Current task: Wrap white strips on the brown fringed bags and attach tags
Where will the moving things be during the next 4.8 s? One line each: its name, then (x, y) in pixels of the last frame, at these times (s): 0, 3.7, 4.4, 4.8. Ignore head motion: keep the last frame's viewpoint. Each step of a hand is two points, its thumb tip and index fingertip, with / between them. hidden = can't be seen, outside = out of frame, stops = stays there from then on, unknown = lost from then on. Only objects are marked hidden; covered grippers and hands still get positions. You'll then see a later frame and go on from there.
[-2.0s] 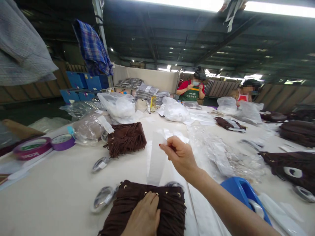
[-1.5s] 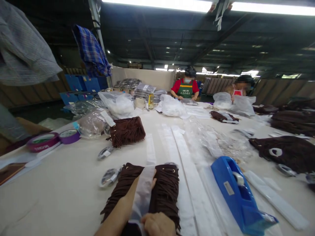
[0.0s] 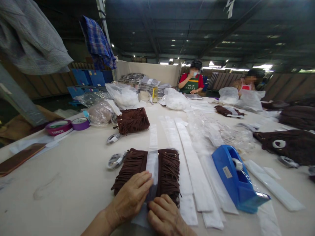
left hand: (143, 187)/(154, 179) (144, 197)/(154, 191) (133, 198)/(154, 189) (136, 204)/(155, 191)
right hand: (151, 216)/(149, 216) outside (157, 204)/(156, 208) (156, 206)/(154, 217)

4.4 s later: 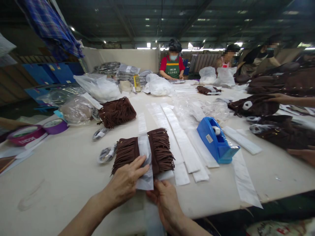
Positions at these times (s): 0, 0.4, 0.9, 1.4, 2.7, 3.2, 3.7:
white paper strip: (145, 157) (144, 151) (140, 142) (144, 146) (146, 153) stops
white paper strip: (154, 216) (155, 206) (152, 193) (150, 181) (153, 203) (154, 214) (154, 217)
right hand: (153, 176)/(153, 181) (153, 179)/(153, 188) (143, 150)/(136, 146) (144, 170)/(137, 163) (162, 208)/(161, 210) (163, 213)/(162, 213) (164, 212)/(160, 217)

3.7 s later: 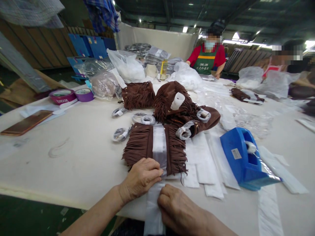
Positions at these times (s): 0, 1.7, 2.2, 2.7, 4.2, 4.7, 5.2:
white paper strip: (159, 146) (162, 143) (160, 144) (160, 145) hidden hidden (158, 135)
white paper strip: (154, 211) hidden hidden (161, 191) hidden hidden (159, 160)
piece of clear tape: hidden hidden hidden hidden (279, 166) (280, 173) (269, 191)
left hand: (162, 176)/(163, 175) (155, 177)/(161, 173) stops

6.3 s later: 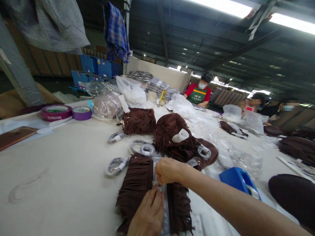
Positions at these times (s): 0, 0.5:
white paper strip: (164, 210) (165, 216)
right hand: (160, 183)/(160, 177) (163, 190)/(157, 190)

